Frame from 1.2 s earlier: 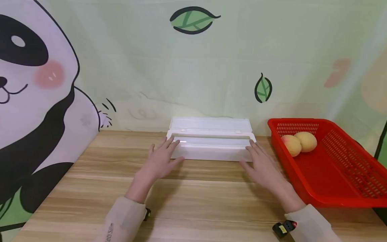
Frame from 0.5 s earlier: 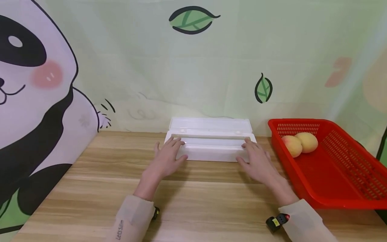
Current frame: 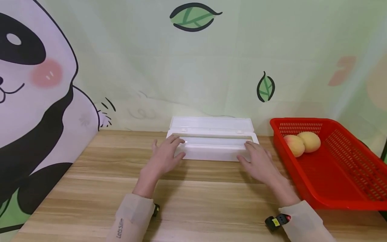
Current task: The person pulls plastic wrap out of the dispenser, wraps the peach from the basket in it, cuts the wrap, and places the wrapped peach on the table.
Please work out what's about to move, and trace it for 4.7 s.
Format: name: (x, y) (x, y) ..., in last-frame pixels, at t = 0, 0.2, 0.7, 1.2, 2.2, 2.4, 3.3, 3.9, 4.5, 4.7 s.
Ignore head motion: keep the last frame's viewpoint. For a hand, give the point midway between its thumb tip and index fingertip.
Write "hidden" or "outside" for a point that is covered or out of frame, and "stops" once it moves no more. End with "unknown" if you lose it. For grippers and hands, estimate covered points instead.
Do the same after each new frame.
left hand: (183, 146) (184, 147) (185, 145) (185, 142) (185, 139) (185, 139) (185, 137) (183, 134) (180, 136) (180, 137)
right hand: (236, 147) (236, 147) (236, 146) (236, 145) (236, 146) (235, 146) (236, 143) (238, 139) (242, 137) (243, 138)

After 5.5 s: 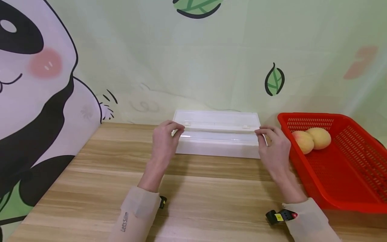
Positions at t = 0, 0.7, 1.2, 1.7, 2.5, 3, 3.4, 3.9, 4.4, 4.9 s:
clear plastic wrap sheet: (220, 134) (220, 134) (221, 136) (221, 137) (221, 139) (224, 142) (222, 145) (221, 155) (221, 162) (221, 167)
left hand: (183, 128) (181, 132) (181, 134) (180, 137) (177, 140) (176, 141) (175, 148) (176, 164) (176, 177) (176, 182)
right hand: (250, 131) (252, 132) (255, 133) (259, 137) (263, 140) (269, 141) (266, 151) (259, 172) (257, 185) (256, 198)

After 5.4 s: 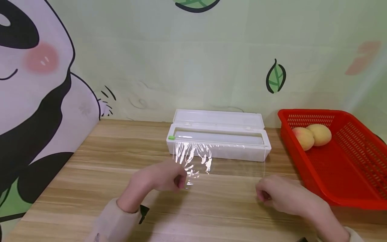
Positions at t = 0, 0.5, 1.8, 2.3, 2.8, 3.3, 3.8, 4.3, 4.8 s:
left hand: (177, 183) (181, 187) (179, 166) (168, 161) (169, 141) (179, 137) (182, 139) stops
right hand: (255, 197) (253, 201) (252, 201) (253, 205) (255, 206) (267, 192) (282, 168) (301, 135) (300, 131)

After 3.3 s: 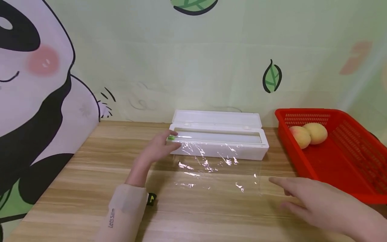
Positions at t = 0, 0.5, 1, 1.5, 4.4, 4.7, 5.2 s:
yellow peach with red blush: (300, 137) (300, 137) (300, 137) (300, 137) (306, 135) (302, 127) (290, 122)
right hand: (265, 189) (279, 165) (297, 133) (297, 130) (297, 132) (294, 128) (282, 120)

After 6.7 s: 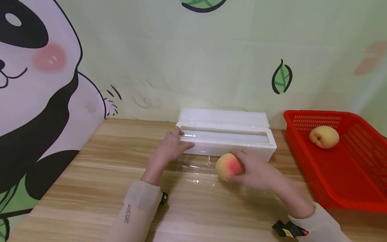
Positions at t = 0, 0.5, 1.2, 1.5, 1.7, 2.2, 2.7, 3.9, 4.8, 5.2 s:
yellow peach with red blush: (229, 167) (223, 172) (222, 175) (221, 174) (222, 172) (222, 172) (223, 173) (223, 171) (223, 163) (224, 160)
left hand: (187, 137) (188, 137) (188, 137) (188, 135) (189, 134) (214, 154) (217, 166) (218, 167) (219, 163) (218, 158)
right hand: (222, 162) (217, 165) (215, 170) (215, 169) (216, 167) (216, 169) (229, 178) (235, 180) (232, 166) (234, 164)

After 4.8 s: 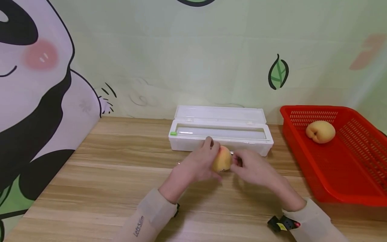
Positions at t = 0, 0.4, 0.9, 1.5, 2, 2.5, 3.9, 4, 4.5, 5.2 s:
clear plastic wrap sheet: (222, 159) (222, 156) (223, 153) (222, 151) (221, 148) (220, 148) (221, 142) (221, 141) (222, 139) (222, 138)
yellow peach with red blush: (220, 159) (221, 156) (221, 153) (220, 151) (220, 148) (220, 148) (221, 141) (221, 141) (221, 139) (221, 137)
left hand: (216, 160) (216, 155) (216, 150) (215, 146) (215, 141) (215, 141) (214, 142) (213, 141) (213, 139) (213, 137)
right hand: (229, 163) (231, 161) (233, 158) (235, 149) (221, 153) (220, 153) (222, 143) (222, 143) (223, 140) (238, 131)

